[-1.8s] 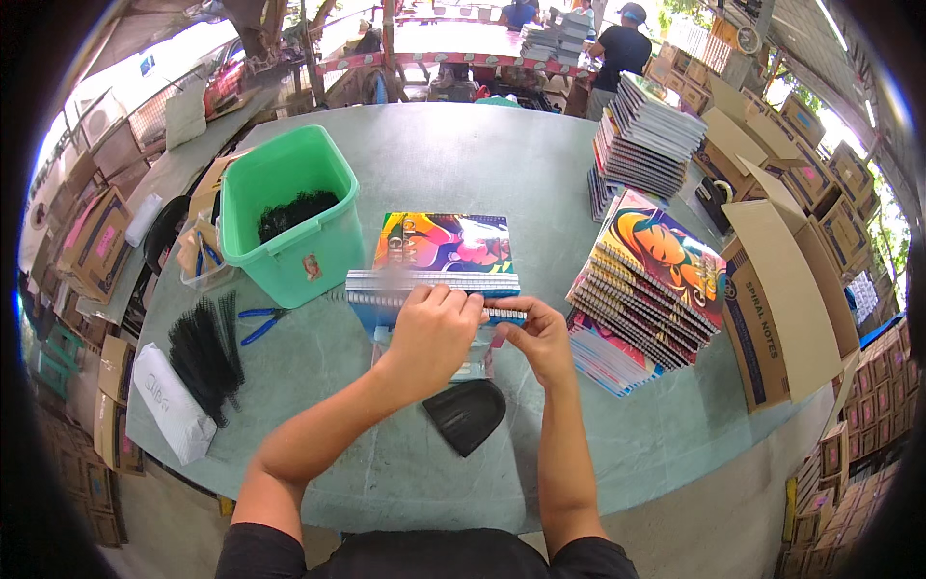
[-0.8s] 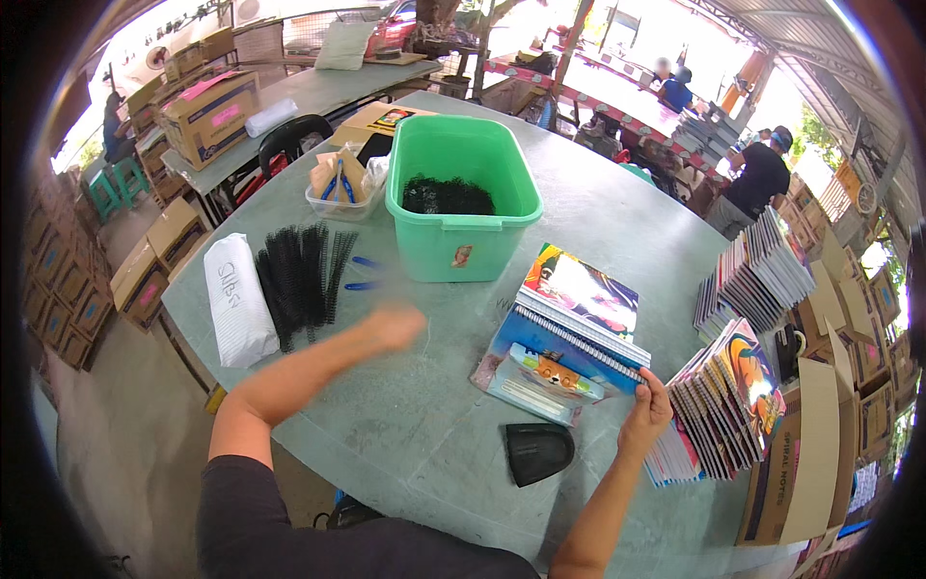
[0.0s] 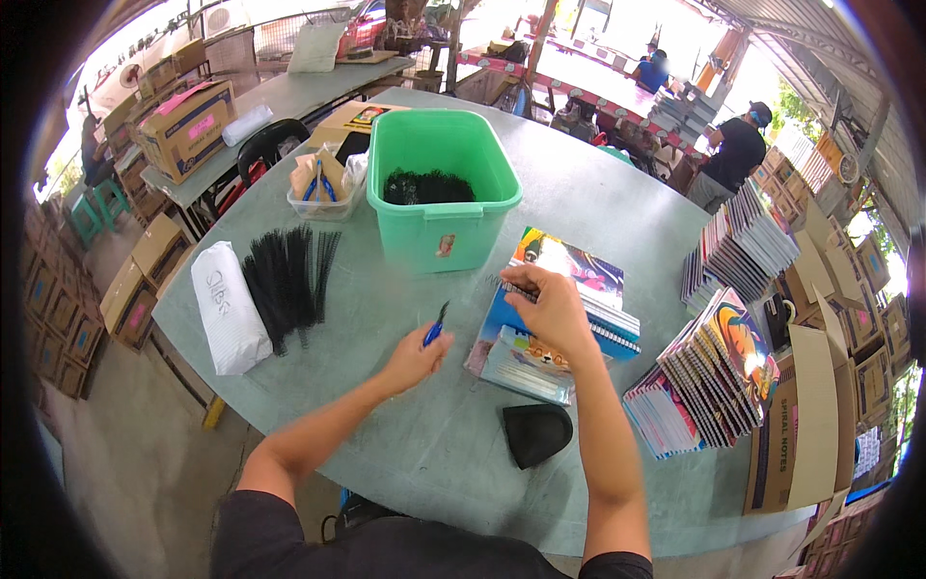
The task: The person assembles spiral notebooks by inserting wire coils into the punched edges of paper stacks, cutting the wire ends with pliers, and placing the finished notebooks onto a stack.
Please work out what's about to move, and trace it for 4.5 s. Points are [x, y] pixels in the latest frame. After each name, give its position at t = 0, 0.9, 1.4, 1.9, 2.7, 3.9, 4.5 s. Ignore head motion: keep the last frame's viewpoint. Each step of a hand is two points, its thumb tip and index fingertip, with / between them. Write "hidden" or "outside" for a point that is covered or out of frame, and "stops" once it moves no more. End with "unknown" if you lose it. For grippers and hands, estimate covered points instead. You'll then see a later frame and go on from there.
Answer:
blue-handled cutting pliers: [434, 329] [477, 307] [469, 343] [480, 339] [438, 328] [412, 353] [412, 353]
colorful notebook with blue back: [561, 326] [566, 332] [571, 332] [574, 337] [568, 314] [751, 341] [740, 348]
black wire coil: [570, 318] [574, 325] [579, 328] [579, 330] [575, 293] [718, 318] [719, 362]
black wire coil: hidden hidden hidden hidden hidden [322, 263] [345, 272]
left hand: [445, 340]/[439, 345] [488, 318]/[465, 319] [481, 324]/[490, 348] [484, 316]/[495, 348] [435, 337]/[428, 339] [341, 298]/[321, 290] [337, 296]/[327, 303]
right hand: [510, 297]/[506, 273] [507, 300]/[487, 286] [503, 303]/[501, 283] [507, 301]/[510, 287] [580, 312]/[584, 298] [709, 329]/[716, 301] [624, 310]/[622, 311]

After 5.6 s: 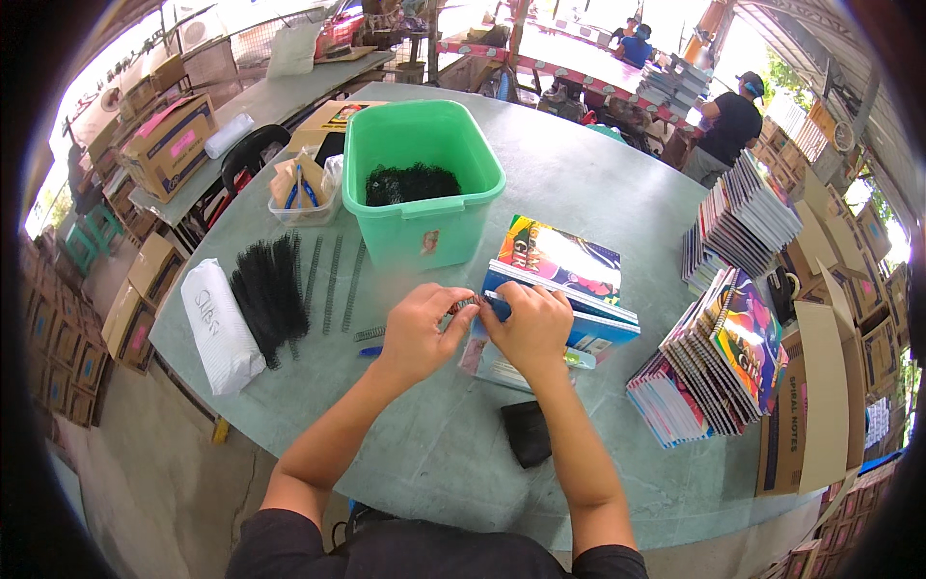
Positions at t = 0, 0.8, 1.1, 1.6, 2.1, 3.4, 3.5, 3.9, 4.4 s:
black curved rubber pad: [527, 433] [527, 433] [527, 433] [527, 433] [527, 433] [501, 297] [517, 287] [476, 299] [508, 316]
black wire coil: [420, 318] [415, 296] [421, 290] [421, 291] [436, 289] [467, 322] [486, 325] [483, 295] [479, 301]
left hand: [471, 310]/[467, 295] [447, 296]/[440, 287] [451, 297]/[449, 283] [458, 298]/[452, 295] [506, 380]/[500, 356] [483, 306]/[503, 278] [485, 290]/[507, 257] [474, 307]/[487, 279] [490, 300]/[494, 274]
right hand: [483, 303]/[502, 298] [475, 300]/[483, 287] [483, 306]/[487, 286] [487, 302]/[493, 286] [493, 302]/[489, 288] [542, 341]/[543, 333] [552, 340]/[555, 333] [579, 332]/[580, 326] [576, 336]/[578, 326]

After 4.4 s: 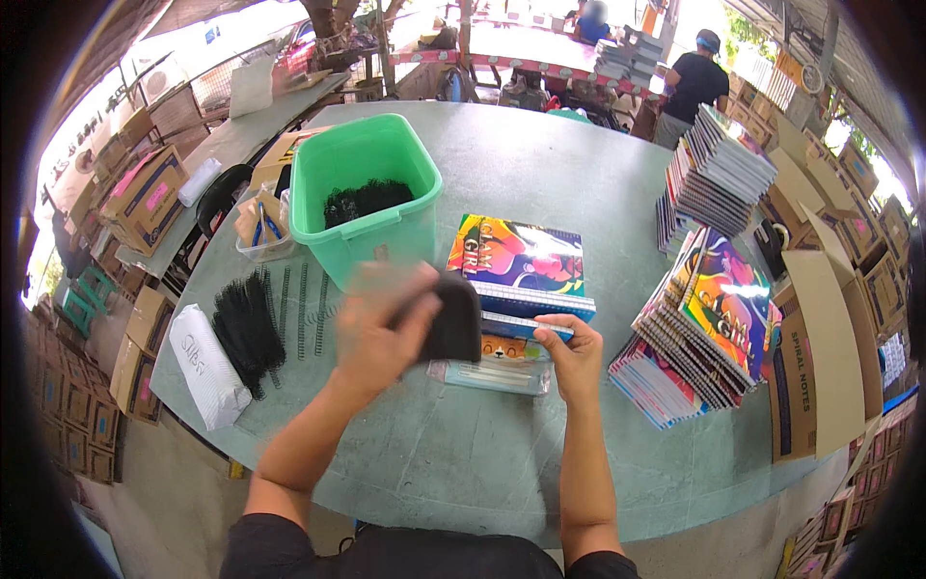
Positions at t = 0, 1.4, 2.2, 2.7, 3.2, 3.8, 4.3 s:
blue-handled cutting pliers: [315, 384] [315, 384] [315, 384] [368, 380] [364, 335] [361, 325] [348, 352]
black curved rubber pad: [446, 320] [524, 357] [488, 414] stops
colorful notebook with blue back: [499, 329] [485, 316] [480, 321] [467, 323] [485, 322] [488, 326] [489, 334]
black wire coil: [427, 308] [476, 295] [473, 306] [462, 310] [493, 307] [498, 314] [491, 334]
left hand: [423, 307]/[419, 281] [519, 350]/[531, 328] [560, 345]/[560, 328] [365, 394]/[371, 368] [395, 336]/[405, 334] [402, 329]/[406, 342] [376, 366]/[369, 344]
right hand: [532, 328]/[535, 317] [565, 313]/[531, 316] [538, 342]/[534, 338] [501, 336]/[505, 308] [417, 308]/[391, 295] [418, 302]/[423, 286] [478, 352]/[464, 316]

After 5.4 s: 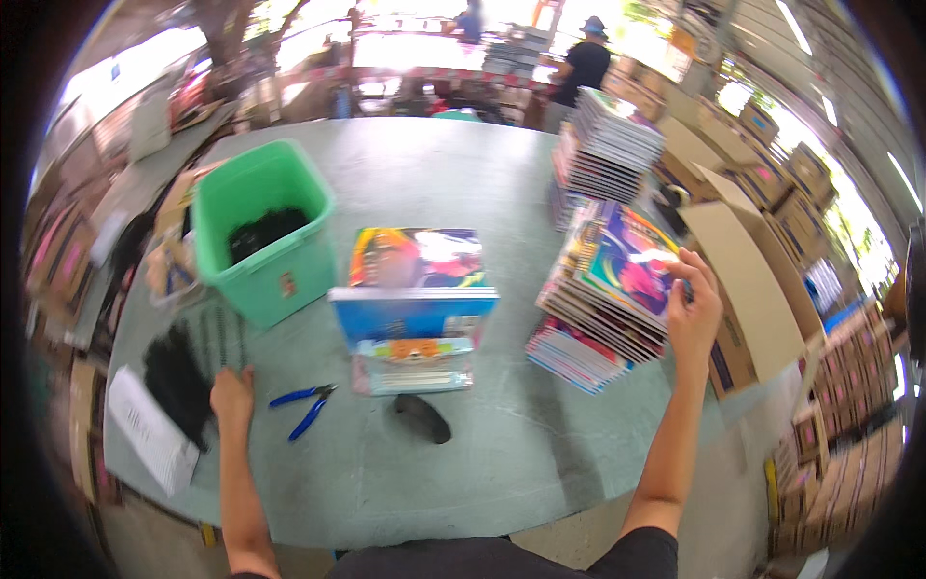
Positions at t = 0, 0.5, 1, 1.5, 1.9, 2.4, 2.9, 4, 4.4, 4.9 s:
black curved rubber pad: [424, 415] [424, 415] [424, 415] [424, 415] [424, 415] [429, 425] [348, 396] [344, 357] [374, 346] [386, 336]
colorful notebook with blue back: [414, 316] [420, 324] [425, 320] [421, 323] [412, 320] [408, 324] [400, 329] [409, 332] stops
black wire coil: [242, 342] [157, 361] [289, 368] [278, 351] [284, 338] [272, 344] [265, 338] [323, 321] [324, 313] [353, 309]
left hand: [249, 373]/[235, 375] [163, 351]/[158, 345] [337, 353]/[331, 334] [325, 326]/[316, 325] [304, 339]/[293, 325] [415, 408]/[409, 377] [331, 362]/[336, 340] [329, 325]/[327, 305] [353, 332]/[353, 314] [373, 328]/[374, 308]
right hand: [664, 283]/[658, 267] [361, 321]/[354, 307] [351, 330]/[359, 317] [341, 329]/[340, 317] [339, 324]/[336, 307] [349, 329]/[350, 317] [382, 326]/[376, 315] [439, 322]/[440, 316] stops

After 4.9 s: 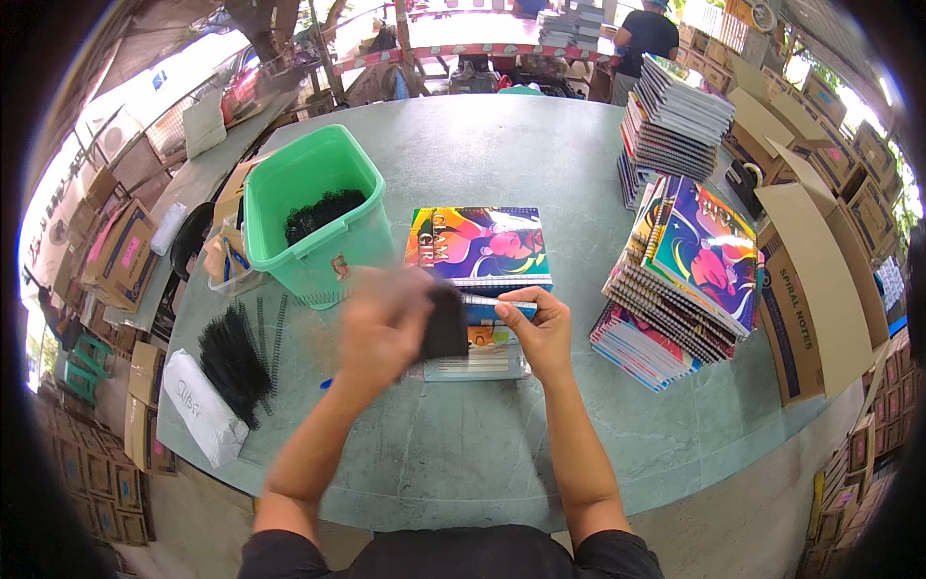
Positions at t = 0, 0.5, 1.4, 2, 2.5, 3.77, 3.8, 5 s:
blue-handled cutting pliers: [327, 384] [327, 384] [327, 384] [327, 384] [353, 392] [338, 324] [336, 327] [356, 374]
black curved rubber pad: [440, 321] [453, 319] [497, 385] [476, 413] stops
colorful notebook with blue back: [470, 310] [476, 309] [454, 322] [442, 314] [431, 324] [434, 319] [434, 319] [437, 343]
black wire coil: [405, 294] [418, 297] [436, 309] [434, 299] [430, 310] [451, 302] [450, 302] [435, 356]
left hand: [424, 314]/[425, 294] [436, 313]/[440, 292] [493, 377]/[500, 352] [524, 329]/[529, 312] [373, 389]/[375, 355] [369, 324]/[378, 317] [369, 323]/[376, 317] [371, 383]/[354, 360]
right hand: [497, 305]/[502, 298] [515, 293]/[504, 301] [502, 326]/[494, 309] [513, 322]/[511, 323] [472, 325]/[473, 296] [386, 297]/[359, 292] [385, 298]/[360, 293] [508, 356]/[500, 341]

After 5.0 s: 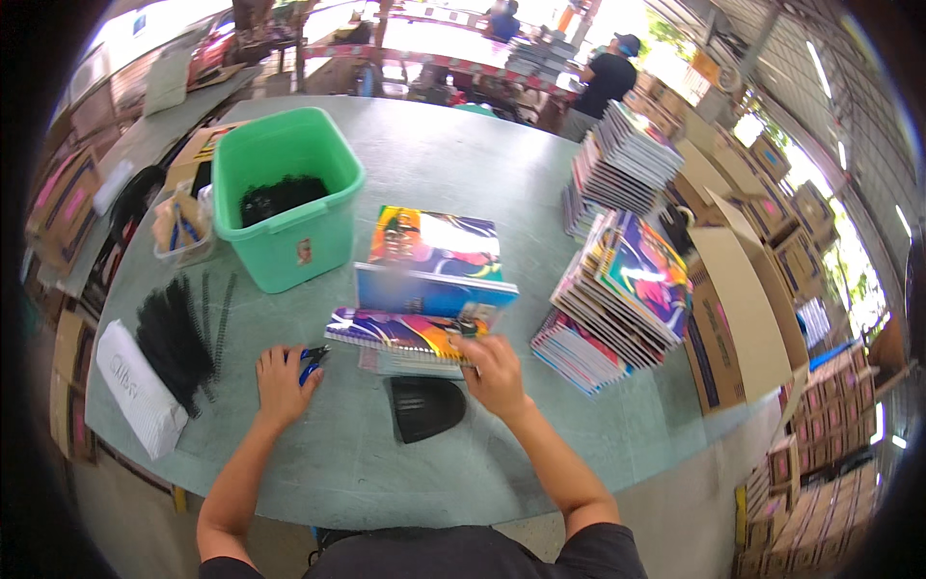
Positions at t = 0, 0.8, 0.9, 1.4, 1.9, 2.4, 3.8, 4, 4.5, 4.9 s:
black curved rubber pad: [427, 407] [427, 407] [427, 407] [427, 407] [427, 407] [427, 407] [421, 427] [329, 291] [374, 379] [363, 417]
colorful notebook with blue back: [405, 334] [656, 276] [656, 274] [649, 272] stops
colorful notebook with blue back: [434, 294] [434, 294] [434, 294] [444, 302] [430, 303] [425, 305] stops
black wire coil: [398, 347] [618, 248] stops
black wire coil: [223, 321] [228, 316] [222, 311] [249, 288] [277, 338] [296, 320] [306, 281] [307, 288] [321, 292] [295, 303]
left hand: [317, 374]/[301, 349] [219, 341]/[215, 338] [217, 336]/[213, 333] [277, 276]/[272, 238] [334, 299]/[324, 289] [351, 291]/[341, 282] [430, 407]/[432, 378] [342, 307]/[331, 272] [374, 367]/[372, 345] [333, 316]/[330, 301]
right hand: [465, 353]/[462, 337] [595, 287]/[615, 258] [597, 288]/[614, 259] [401, 285]/[408, 262] [354, 303]/[373, 289] [367, 298]/[363, 282] [378, 282]/[379, 266] [413, 289]/[419, 281] [397, 299]/[397, 289] [355, 304]/[359, 294]

